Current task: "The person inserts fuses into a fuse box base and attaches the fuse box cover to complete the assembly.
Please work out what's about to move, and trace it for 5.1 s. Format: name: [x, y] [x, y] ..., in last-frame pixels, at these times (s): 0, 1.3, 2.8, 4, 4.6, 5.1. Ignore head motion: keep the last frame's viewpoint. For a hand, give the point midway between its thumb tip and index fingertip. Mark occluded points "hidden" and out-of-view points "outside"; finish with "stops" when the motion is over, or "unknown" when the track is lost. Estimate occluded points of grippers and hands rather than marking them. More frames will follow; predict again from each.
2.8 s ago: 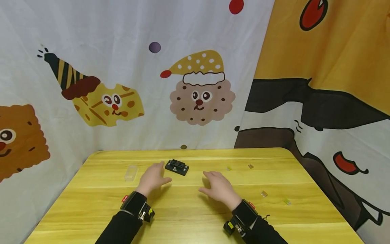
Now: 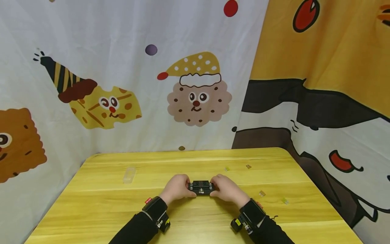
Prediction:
small yellow blade fuse: [227, 169] [227, 169] [227, 169] [227, 170] [218, 170] [204, 177]
right hand: [212, 190] [213, 194] [231, 167] [230, 172] [221, 169] [207, 175]

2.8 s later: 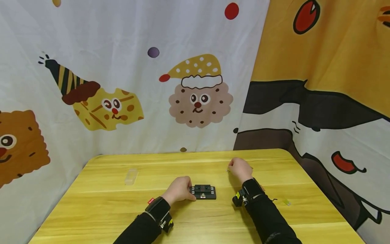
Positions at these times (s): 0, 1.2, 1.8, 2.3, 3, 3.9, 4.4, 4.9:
small yellow blade fuse: [229, 171] [229, 172] [219, 171] [206, 178] [199, 183] [196, 186] stops
right hand: [232, 168] [232, 173] [223, 170] [209, 176] [201, 183] [199, 185] stops

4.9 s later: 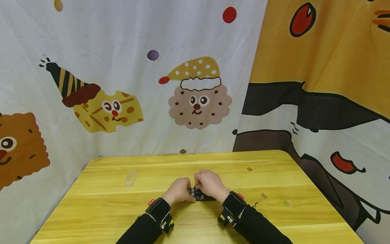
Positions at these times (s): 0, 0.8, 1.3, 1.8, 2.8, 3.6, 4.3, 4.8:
right hand: [199, 187] [198, 189] [198, 189] [208, 186] [254, 190] [267, 196] stops

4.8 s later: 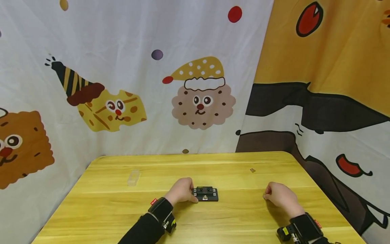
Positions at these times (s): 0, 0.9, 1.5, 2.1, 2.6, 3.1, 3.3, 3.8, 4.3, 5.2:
small orange blade fuse: [264, 198] [237, 189] [219, 187] [210, 185] stops
right hand: [268, 197] [242, 188] [223, 187] [213, 185] [211, 186] [211, 187] stops

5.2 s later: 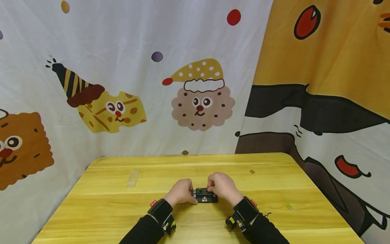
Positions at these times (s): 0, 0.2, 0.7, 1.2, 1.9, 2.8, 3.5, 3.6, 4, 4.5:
small yellow blade fuse: [289, 207] [289, 207] [289, 207] [289, 207] [289, 207] [288, 207] [289, 208] [287, 207] [269, 200] [241, 192]
right hand: [210, 191] [211, 190] [227, 186] [256, 189] [282, 197] [289, 205] [289, 205] [287, 205] [271, 197] [245, 189]

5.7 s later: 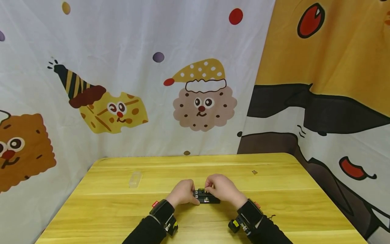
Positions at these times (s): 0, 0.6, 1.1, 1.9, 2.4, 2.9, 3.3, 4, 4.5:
right hand: [208, 190] [204, 191] [203, 193] [204, 194] [203, 194] [204, 195] [204, 194] [229, 179] [249, 173]

